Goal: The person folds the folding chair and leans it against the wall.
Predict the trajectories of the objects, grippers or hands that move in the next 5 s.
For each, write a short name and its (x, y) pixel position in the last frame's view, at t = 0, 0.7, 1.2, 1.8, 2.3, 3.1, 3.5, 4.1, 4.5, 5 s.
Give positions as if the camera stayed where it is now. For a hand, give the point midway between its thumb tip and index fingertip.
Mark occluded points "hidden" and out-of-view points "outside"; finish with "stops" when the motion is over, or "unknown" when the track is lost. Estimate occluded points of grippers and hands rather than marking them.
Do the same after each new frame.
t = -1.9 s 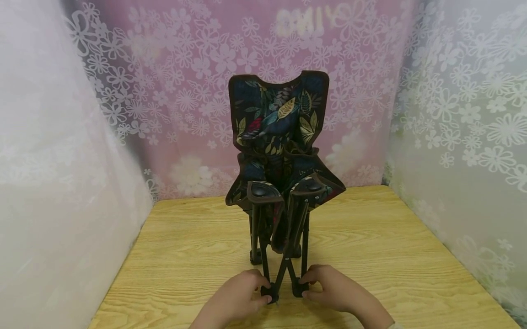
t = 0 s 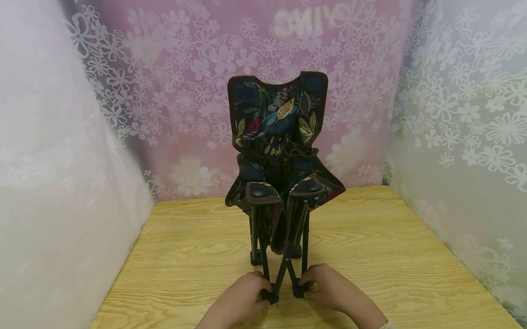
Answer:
dark leaf-patterned folding chair: (281, 175) (281, 176) (281, 175) (281, 175) (280, 173) (279, 168) stops
left hand: (277, 301) (277, 299) (277, 298) (276, 296) (274, 293) (273, 286) (272, 284) stops
right hand: (306, 292) (306, 292) (306, 291) (306, 288) (305, 286) (303, 281) (301, 279) stops

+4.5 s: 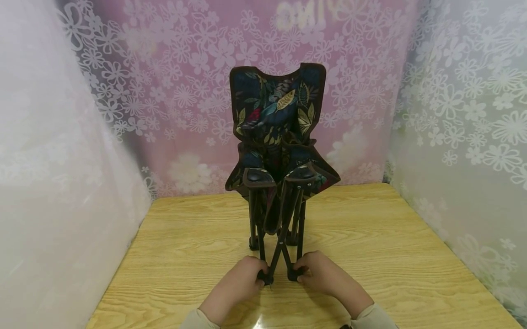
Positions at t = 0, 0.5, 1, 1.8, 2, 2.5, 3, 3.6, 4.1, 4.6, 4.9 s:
left hand: (271, 280) (271, 280) (271, 280) (269, 276) (269, 275) (269, 273) (269, 271) (269, 269) stops
right hand: (301, 275) (300, 275) (300, 275) (300, 272) (300, 271) (300, 270) (299, 269) (298, 266) stops

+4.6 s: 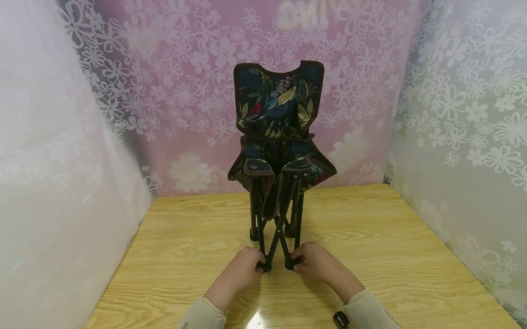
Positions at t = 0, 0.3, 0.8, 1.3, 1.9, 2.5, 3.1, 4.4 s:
left hand: (269, 266) (269, 265) (269, 265) (269, 265) (269, 264) (268, 262) (269, 260) (268, 255)

